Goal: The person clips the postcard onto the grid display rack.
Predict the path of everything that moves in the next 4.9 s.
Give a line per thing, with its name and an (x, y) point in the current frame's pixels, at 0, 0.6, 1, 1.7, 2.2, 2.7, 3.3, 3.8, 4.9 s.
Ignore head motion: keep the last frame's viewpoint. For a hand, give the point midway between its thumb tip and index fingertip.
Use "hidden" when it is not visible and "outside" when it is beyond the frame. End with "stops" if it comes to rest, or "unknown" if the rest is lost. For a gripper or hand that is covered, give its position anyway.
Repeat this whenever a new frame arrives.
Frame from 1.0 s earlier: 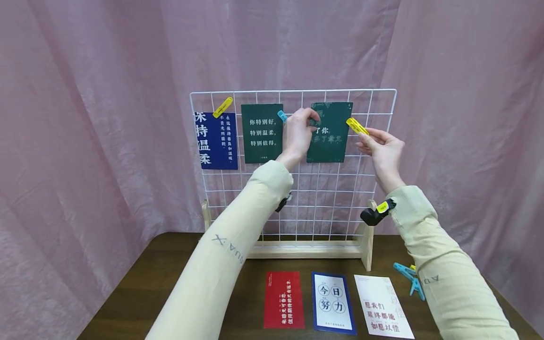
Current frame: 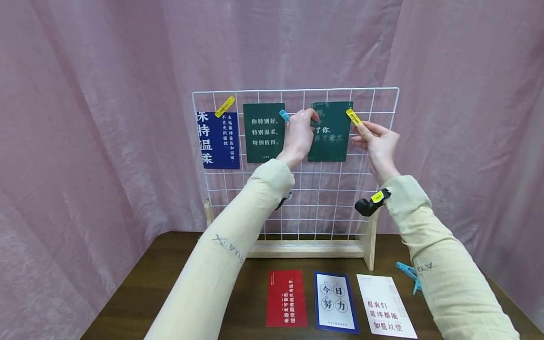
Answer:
left hand: (311, 123) (312, 125) (310, 125) (298, 142) (289, 187) (284, 236) (281, 266) (277, 272) (273, 278)
right hand: (356, 124) (353, 123) (356, 128) (366, 153) (365, 177) (348, 224) (342, 261) (364, 267) (414, 260)

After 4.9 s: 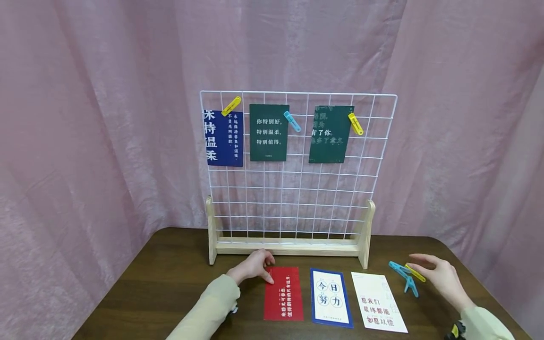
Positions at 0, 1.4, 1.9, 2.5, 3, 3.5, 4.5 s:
red postcard: (283, 294) (278, 286) (274, 275) (265, 253) (248, 227) (238, 217) (231, 209)
yellow clothespin: (415, 273) (422, 267) (413, 247) (404, 231) (376, 221) (339, 216) (274, 192)
left hand: (271, 272) (266, 263) (262, 251) (253, 234) (233, 212) (224, 202) (218, 196)
right hand: (405, 258) (422, 269) (413, 249) (405, 232) (379, 225) (344, 217) (277, 193)

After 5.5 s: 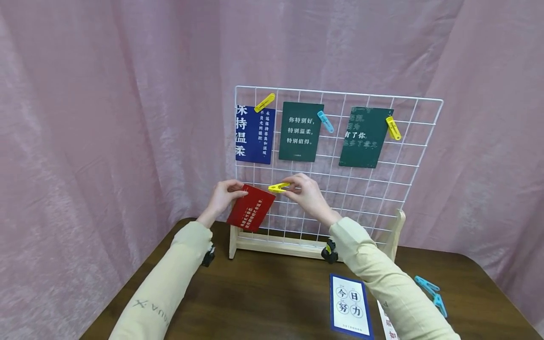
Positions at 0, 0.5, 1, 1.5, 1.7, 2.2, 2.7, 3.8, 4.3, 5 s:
red postcard: (251, 209) (248, 212) (253, 210) (255, 207) (253, 205) (260, 204) (261, 199) (265, 206) (265, 199) (266, 198)
yellow clothespin: (280, 188) (286, 188) (289, 194) (291, 196) (293, 197) (296, 197) (301, 196) (294, 194) (288, 187) (282, 182)
left hand: (245, 189) (253, 183) (257, 193) (256, 192) (257, 191) (258, 195) (255, 191) (253, 192) (252, 186) (253, 185)
right hand: (280, 188) (287, 187) (291, 193) (293, 196) (294, 197) (298, 197) (303, 195) (297, 194) (290, 186) (286, 180)

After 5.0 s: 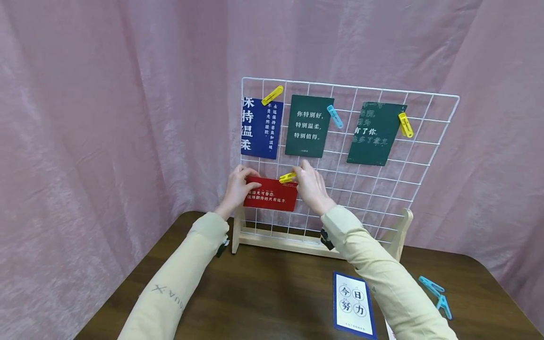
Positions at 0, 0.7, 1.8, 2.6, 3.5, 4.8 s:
left hand: (258, 180) (257, 178) (256, 178) (269, 208) (325, 257) (343, 276)
right hand: (292, 176) (288, 176) (293, 180) (350, 213) (395, 241) (428, 277)

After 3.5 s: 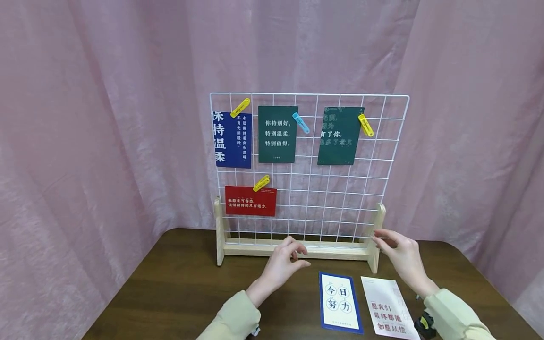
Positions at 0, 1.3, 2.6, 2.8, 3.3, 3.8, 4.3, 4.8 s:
white postcard with blue border: (340, 302) (340, 302) (340, 302) (340, 302) (340, 301) (342, 297) (333, 295) (322, 278)
blue clothespin: (410, 275) (410, 275) (412, 275) (412, 274) (412, 275) (413, 266) (408, 265) (402, 260)
left hand: (305, 258) (327, 275) (323, 279) (322, 280) (321, 279) (325, 271) (321, 264) (312, 248)
right hand: (370, 236) (406, 267) (409, 274) (409, 274) (411, 273) (411, 266) (406, 264) (400, 261)

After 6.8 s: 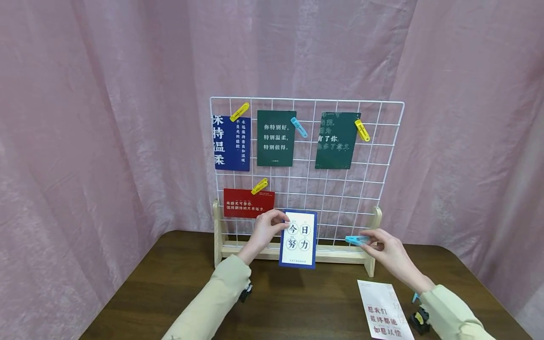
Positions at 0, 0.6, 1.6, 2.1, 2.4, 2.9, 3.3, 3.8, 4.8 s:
white postcard with blue border: (298, 239) (300, 229) (302, 215) stops
blue clothespin: (357, 241) (335, 216) (319, 191) (317, 190) stops
left hand: (287, 222) (288, 214) (289, 203) (290, 203) (289, 203) (290, 203) (289, 203) (287, 205) (299, 217)
right hand: (357, 239) (336, 213) (321, 189) (318, 189) (319, 188) (316, 189) (313, 189) (314, 187) (344, 217)

